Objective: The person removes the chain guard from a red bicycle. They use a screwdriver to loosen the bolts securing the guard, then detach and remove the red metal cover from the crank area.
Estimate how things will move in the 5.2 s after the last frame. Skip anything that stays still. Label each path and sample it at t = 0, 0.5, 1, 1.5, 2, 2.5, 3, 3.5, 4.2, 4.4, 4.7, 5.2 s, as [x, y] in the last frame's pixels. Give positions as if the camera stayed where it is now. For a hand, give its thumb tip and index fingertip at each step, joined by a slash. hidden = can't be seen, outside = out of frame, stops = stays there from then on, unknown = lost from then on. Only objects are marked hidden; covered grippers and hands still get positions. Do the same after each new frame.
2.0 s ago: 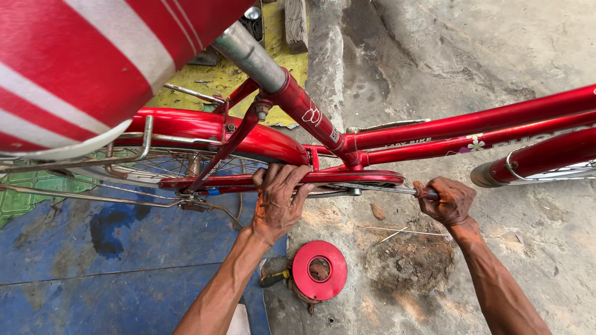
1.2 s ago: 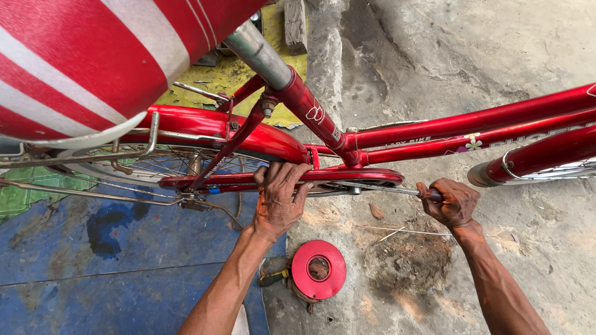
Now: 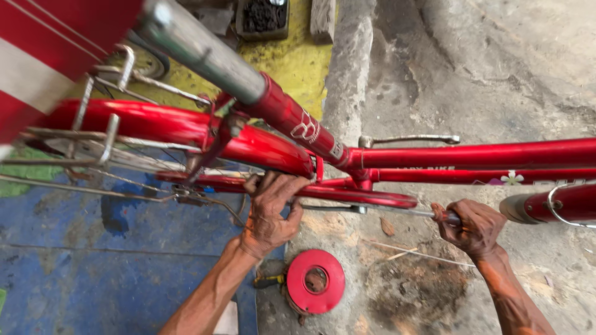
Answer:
long screwdriver with red handle: [417, 212] [411, 216] [416, 213] [406, 203] [424, 205] [448, 276] [413, 292] [383, 291] [375, 284] stops
left hand: [296, 201]/[307, 179] [296, 202]/[308, 176] [299, 201]/[310, 175] [299, 199]/[311, 174] [300, 199]/[312, 172] [306, 199]/[311, 170] [306, 209]/[295, 186] [310, 192]/[303, 173] [293, 190]/[303, 176] [295, 191]/[305, 177] [296, 196]/[305, 177] [301, 247]/[300, 219]
right hand: [435, 208]/[450, 215] [434, 216]/[454, 228] [437, 215]/[459, 227] [434, 199]/[451, 212] [449, 202]/[474, 220] [471, 296]/[486, 307] [424, 322]/[440, 328] [391, 317]/[410, 331] [381, 306]/[399, 315] [377, 306]/[396, 318] [379, 309]/[394, 307] [383, 307]/[392, 301]

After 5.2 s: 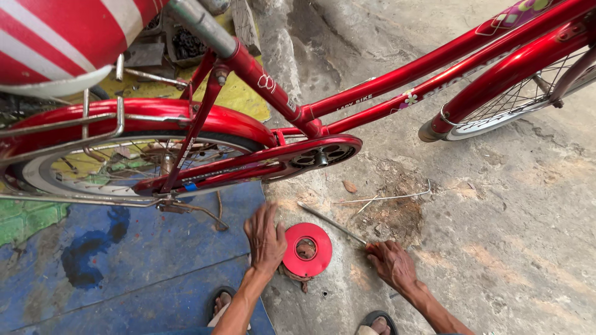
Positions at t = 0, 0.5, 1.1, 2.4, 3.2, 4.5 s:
red disc with center hole: [306, 248] [306, 249] [322, 257] [314, 259] stops
left hand: [284, 220]/[275, 195] [292, 244]/[283, 237] [305, 238]/[297, 235] [238, 162]/[236, 162] [243, 164]/[239, 165] [243, 154]/[233, 170]
right hand: [365, 252]/[371, 246] [370, 245]/[374, 231] [324, 206]/[327, 194] [324, 136]/[317, 156] [315, 180]/[309, 168] [281, 186]/[278, 174]

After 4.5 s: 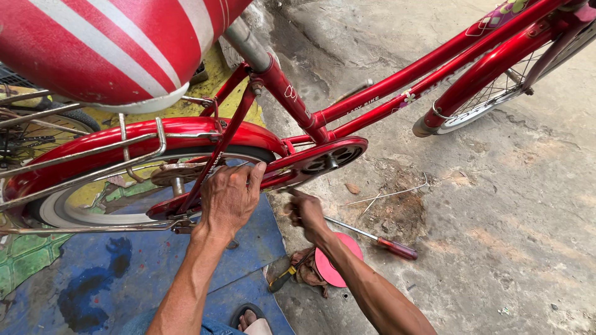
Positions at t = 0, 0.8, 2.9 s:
left hand: [261, 164]/[250, 182] [262, 166]/[251, 184] [285, 171]/[277, 172]
right hand: [291, 194]/[286, 184] [331, 181]/[331, 166] unknown

